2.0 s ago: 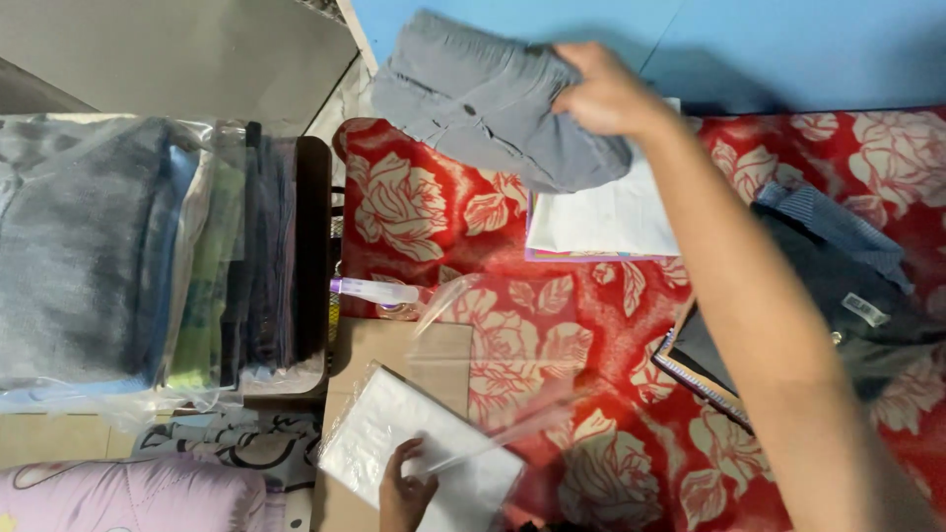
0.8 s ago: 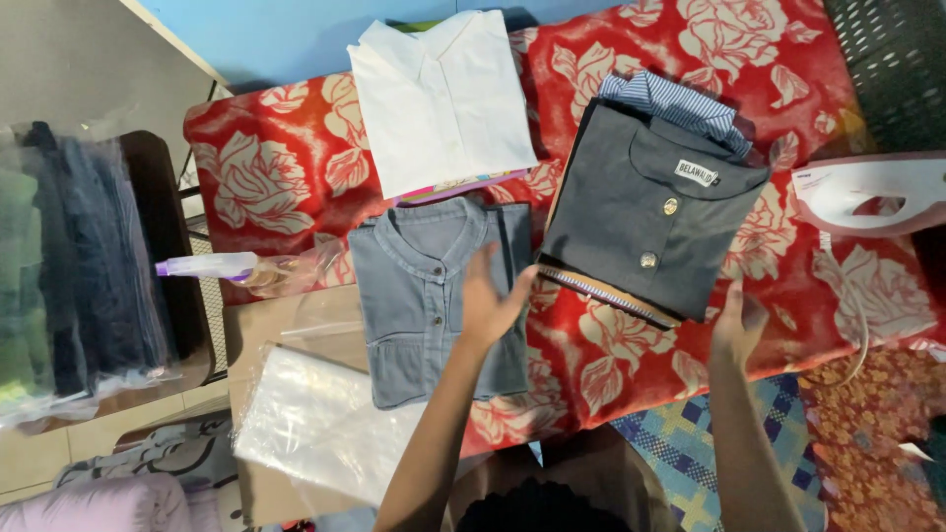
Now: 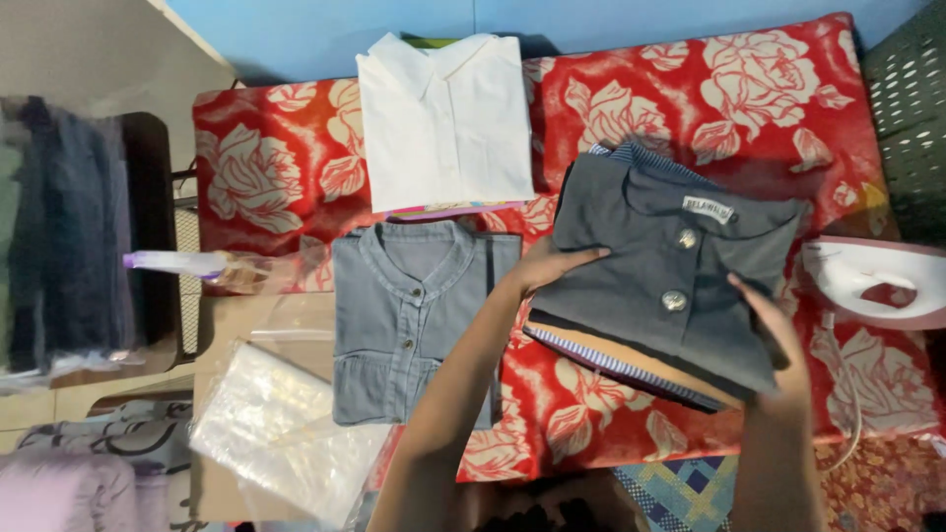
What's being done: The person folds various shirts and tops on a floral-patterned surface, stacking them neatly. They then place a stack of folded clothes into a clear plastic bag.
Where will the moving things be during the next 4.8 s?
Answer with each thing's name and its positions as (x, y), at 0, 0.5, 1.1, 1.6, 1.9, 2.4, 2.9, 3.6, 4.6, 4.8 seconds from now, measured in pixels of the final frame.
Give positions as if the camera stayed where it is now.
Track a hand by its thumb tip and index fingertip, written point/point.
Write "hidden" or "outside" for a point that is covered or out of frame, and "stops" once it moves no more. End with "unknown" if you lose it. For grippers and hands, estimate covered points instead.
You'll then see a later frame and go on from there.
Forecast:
dark gray top with gold buttons: (673, 273) (483, 282) (411, 337) (410, 343) (418, 346) (425, 366) (644, 364) (644, 362) (645, 351) (645, 351)
stack of black, tan and striped clothes: (636, 359) (534, 288) (420, 208) (425, 206) (437, 208) (446, 223) (765, 339) (751, 342) (538, 301) (538, 301)
left hand: (605, 254)/(588, 238) (369, 286)/(358, 247) (352, 352)/(348, 355) (354, 347)/(346, 350) (349, 337)/(347, 346) (381, 334)/(363, 319) (616, 299)/(615, 250) (563, 346)/(540, 336) (654, 375)/(613, 333) (605, 387)/(563, 354)
right hand: (735, 284)/(726, 275) (615, 241)/(610, 226) (478, 306)/(516, 296) (478, 318)/(513, 298) (497, 328)/(525, 318) (476, 303)/(533, 289) (670, 430)/(679, 423) (755, 363)/(751, 352) (589, 317)/(574, 271) (590, 319)/(583, 265)

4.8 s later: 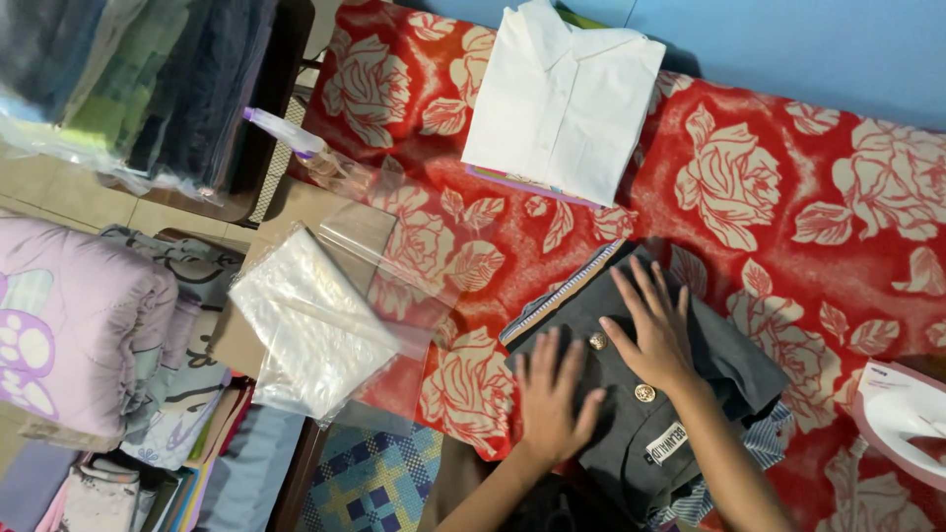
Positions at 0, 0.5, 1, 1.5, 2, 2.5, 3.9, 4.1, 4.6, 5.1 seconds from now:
clear plastic bag: (362, 288) (412, 290) (434, 176) (469, 232) (471, 257) (506, 283) (424, 189) (421, 112) (454, 128) (453, 135)
left hand: (589, 385)/(565, 340) (433, 371)/(434, 332) (462, 369)/(452, 327) (456, 319)/(465, 304) (502, 308)/(488, 300) (573, 361)/(573, 358) (422, 408)/(429, 401) (454, 257)/(467, 247) (552, 249)/(546, 194) (561, 376)/(540, 372)
right hand: (604, 321)/(619, 269) (433, 295)/(467, 291) (478, 133)/(493, 78) (495, 345)/(509, 328) (500, 289)/(514, 271) (528, 303)/(533, 295) (391, 83)/(399, 26) (457, 165)/(449, 161) (560, 249)/(579, 207) (643, 295)/(641, 273)

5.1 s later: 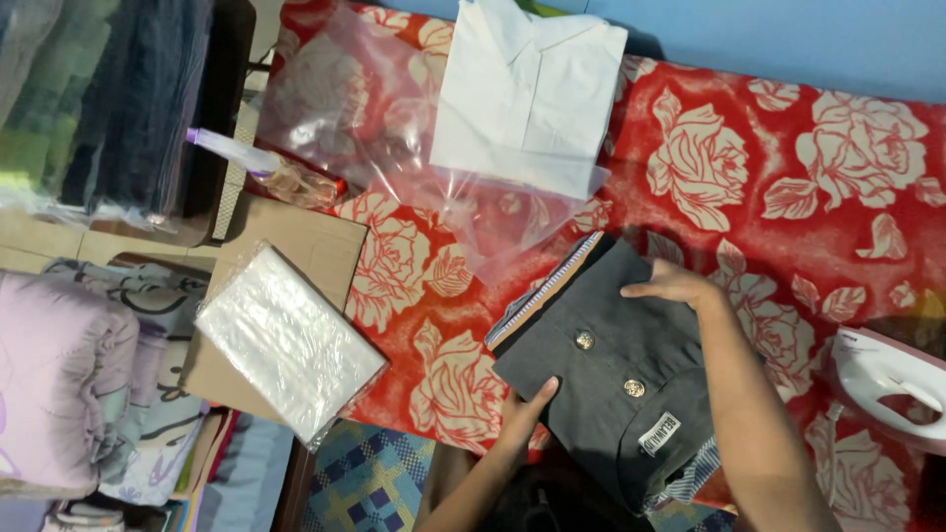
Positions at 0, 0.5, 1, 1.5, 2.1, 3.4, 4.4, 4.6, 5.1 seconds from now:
dark gray top with gold buttons: (621, 369) (627, 359) (640, 363) (698, 379) (614, 316) (580, 333) (581, 353) stops
stack of black, tan and striped clothes: (554, 293) (571, 273) (591, 258) (633, 313) (585, 216) (523, 254) (541, 255) (538, 260) (547, 262)
clear plastic bag: (421, 148) (421, 148) (421, 148) (421, 148) (392, 133) (409, 174) (395, 156) (389, 151) (401, 147)
left hand: (550, 384)/(529, 377) (571, 358)/(547, 380) (593, 351)/(573, 350) (588, 356)/(567, 326) (506, 277)/(499, 295) (497, 353)/(464, 318) (530, 230)/(531, 227) (528, 222)/(530, 223) (534, 236)/(535, 234)
right hand: (626, 293)/(622, 268) (633, 311)/(644, 276) (624, 334)/(669, 261) (701, 339)/(723, 298) (613, 283)/(652, 239) (582, 290)/(583, 230) (569, 303)/(564, 258) (567, 312)/(551, 252) (555, 298)/(539, 248)

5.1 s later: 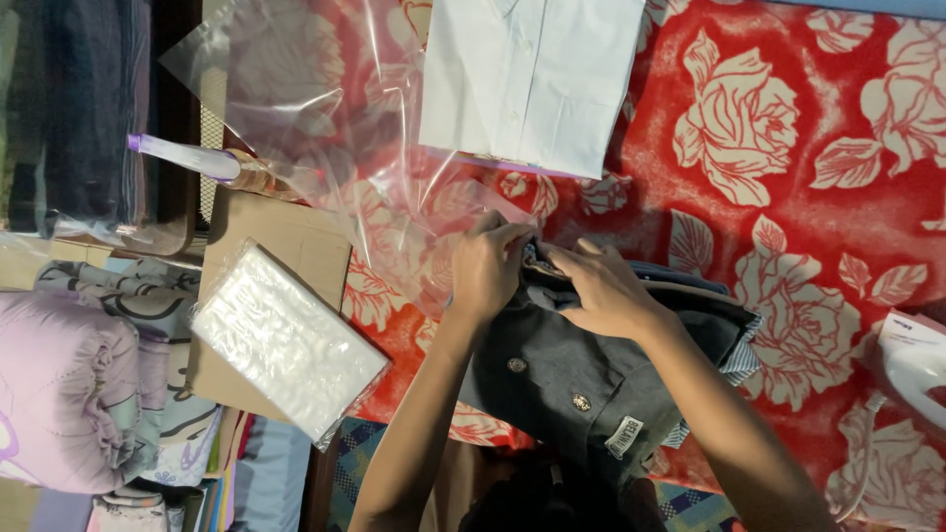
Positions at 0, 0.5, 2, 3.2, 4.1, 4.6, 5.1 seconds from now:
dark gray top with gold buttons: (584, 372) (594, 360) (571, 335) (589, 355) (536, 8) (539, 21) (539, 21)
stack of black, tan and striped clothes: (547, 269) (515, 252) (514, 261) (514, 261) (514, 261) (585, 335) (589, 360)
clear plastic bag: (362, 148) (369, 172) (375, 197) (357, 171) (337, 145) (349, 132) (349, 145)
left hand: (530, 239)/(532, 235) (484, 295)/(462, 275) (468, 335)/(430, 322) (444, 290)/(532, 293) (461, 295)/(461, 274) (489, 257)/(492, 236) (524, 229)/(526, 228)
right hand: (559, 301)/(538, 246) (545, 278)/(549, 229) (484, 379)/(478, 318) (598, 288)/(570, 269) (619, 25)/(656, 29) (524, 241)/(555, 214) (548, 259)/(553, 220)

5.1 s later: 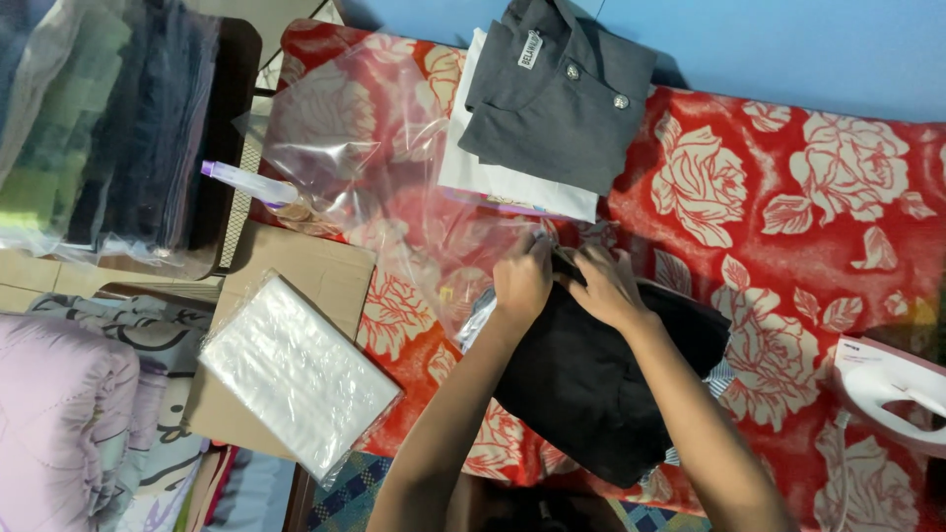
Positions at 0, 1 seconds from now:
stack of black, tan and striped clothes: (606, 369) (608, 341)
clear plastic bag: (399, 177) (417, 185)
left hand: (550, 251)/(550, 251) (468, 312)/(468, 320)
right hand: (569, 277)/(570, 247) (509, 371)/(503, 331)

